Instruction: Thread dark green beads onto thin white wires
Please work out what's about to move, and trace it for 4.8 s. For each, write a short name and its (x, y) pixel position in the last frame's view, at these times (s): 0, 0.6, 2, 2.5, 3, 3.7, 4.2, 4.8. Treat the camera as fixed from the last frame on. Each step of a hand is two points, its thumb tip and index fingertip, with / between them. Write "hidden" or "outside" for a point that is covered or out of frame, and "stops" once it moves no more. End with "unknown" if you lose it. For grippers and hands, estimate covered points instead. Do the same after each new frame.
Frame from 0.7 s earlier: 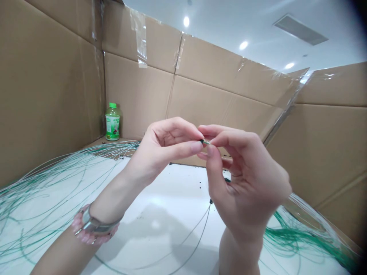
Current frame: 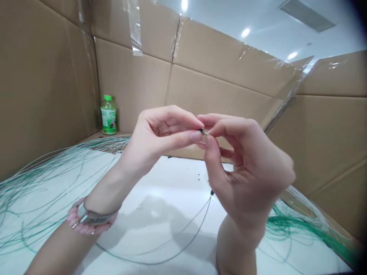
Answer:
green and white wire pair strung with beads: (212, 193) (212, 193) (204, 183) (206, 183) (198, 175) (223, 182) (249, 180) (228, 177)
left hand: (201, 139)/(210, 128) (201, 138)/(206, 130) (200, 132)/(205, 129) (198, 135)/(203, 134) (198, 132)/(201, 132) (206, 134)/(207, 135) unknown
right hand: (209, 141)/(204, 140) (211, 139)/(202, 137) (212, 138)/(204, 137) (211, 138)/(203, 138) (203, 134)/(197, 137) (223, 133)/(221, 141) (244, 133)/(247, 141) (225, 133)/(226, 136)

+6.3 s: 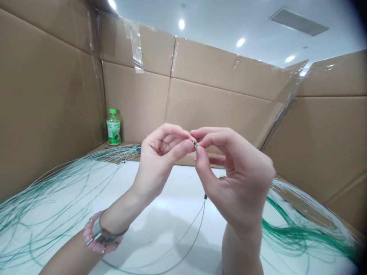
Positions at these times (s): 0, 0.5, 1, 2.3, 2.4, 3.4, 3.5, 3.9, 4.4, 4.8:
green and white wire pair strung with beads: (205, 197) (201, 187) (196, 185) (210, 205) (211, 204) (205, 203) stops
left hand: (196, 142)/(190, 140) (188, 142)/(185, 136) (188, 142)/(172, 143) (191, 151)/(172, 156) (192, 150)/(173, 154) (193, 146)/(167, 152) stops
right hand: (197, 153)/(195, 155) (193, 152)/(193, 152) (197, 152)/(194, 151) (205, 155)/(198, 163) (204, 153)/(197, 161) (202, 155)/(199, 160) (203, 153)/(198, 158) stops

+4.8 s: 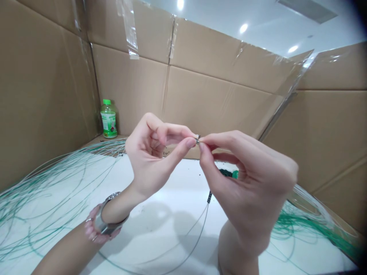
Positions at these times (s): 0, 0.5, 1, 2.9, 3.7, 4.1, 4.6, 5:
green and white wire pair strung with beads: (209, 198) (210, 198) (202, 185) (238, 183) (240, 181) (233, 183) (231, 182) (215, 189)
right hand: (205, 147)/(199, 152) (208, 148)/(203, 154) (196, 145)/(194, 148) (239, 140)/(240, 143) (242, 136)/(243, 142) (236, 138)/(236, 145) (235, 138)/(235, 142) (208, 147)/(210, 147)

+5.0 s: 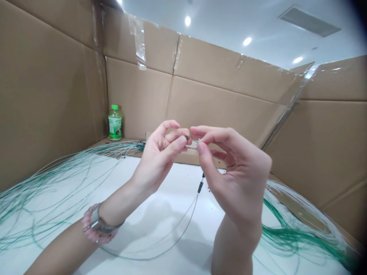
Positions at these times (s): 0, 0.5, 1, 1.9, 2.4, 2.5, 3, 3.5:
green and white wire pair strung with beads: (200, 187) (194, 186) (194, 190) (192, 185) (185, 181) (188, 183) (184, 183) (188, 184)
dark green bead: (187, 137) (185, 141) (186, 143) (184, 142) (179, 139) (179, 137) (180, 138) (181, 139)
left hand: (191, 137)/(180, 128) (185, 139)/(174, 128) (184, 141)/(174, 129) (184, 143)/(171, 125) (179, 139)/(160, 125) (179, 139)/(159, 125) (181, 139)/(158, 127) (182, 144)/(167, 128)
right hand: (198, 149)/(198, 148) (191, 153)/(190, 150) (191, 154)/(190, 151) (190, 150)/(185, 149) (194, 144)/(190, 142) (195, 143)/(190, 143) (192, 145)/(184, 151) (190, 145)/(184, 149)

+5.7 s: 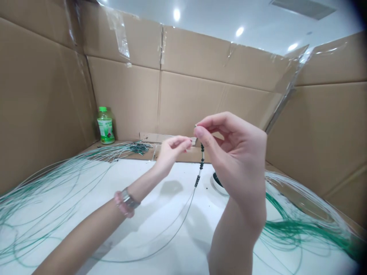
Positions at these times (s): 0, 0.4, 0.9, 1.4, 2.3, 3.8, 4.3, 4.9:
green and white wire pair strung with beads: (197, 182) (164, 187) (157, 185) (159, 188) (160, 195) (163, 197) (156, 185) (161, 192)
dark green bead: hidden (158, 134) (148, 133) (151, 135) (158, 136) (162, 134) (163, 134) (165, 136)
right hand: (199, 130)/(197, 133) (173, 143)/(163, 140) (162, 147)/(154, 139) (162, 147)/(155, 143) (165, 145)/(155, 140) (170, 137)/(155, 137) (169, 136)/(157, 136) (171, 141)/(164, 143)

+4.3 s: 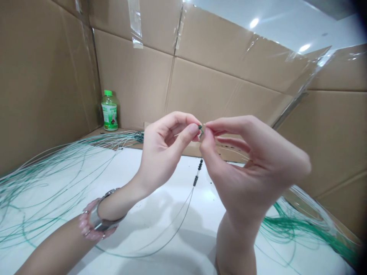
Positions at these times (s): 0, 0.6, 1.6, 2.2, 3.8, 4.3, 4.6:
green and white wire pair strung with beads: (196, 181) (198, 188) (200, 187) (195, 182) (263, 189) (247, 183) (230, 192)
left hand: (199, 123)/(204, 127) (201, 128)/(202, 131) (200, 131)/(200, 133) (193, 127)/(192, 132) unknown
right hand: (212, 131)/(203, 129) (209, 135)/(203, 138) (208, 134)/(201, 139) (202, 132)/(199, 121) (281, 119)/(277, 124) (254, 121)/(254, 125) (223, 127)/(224, 129)

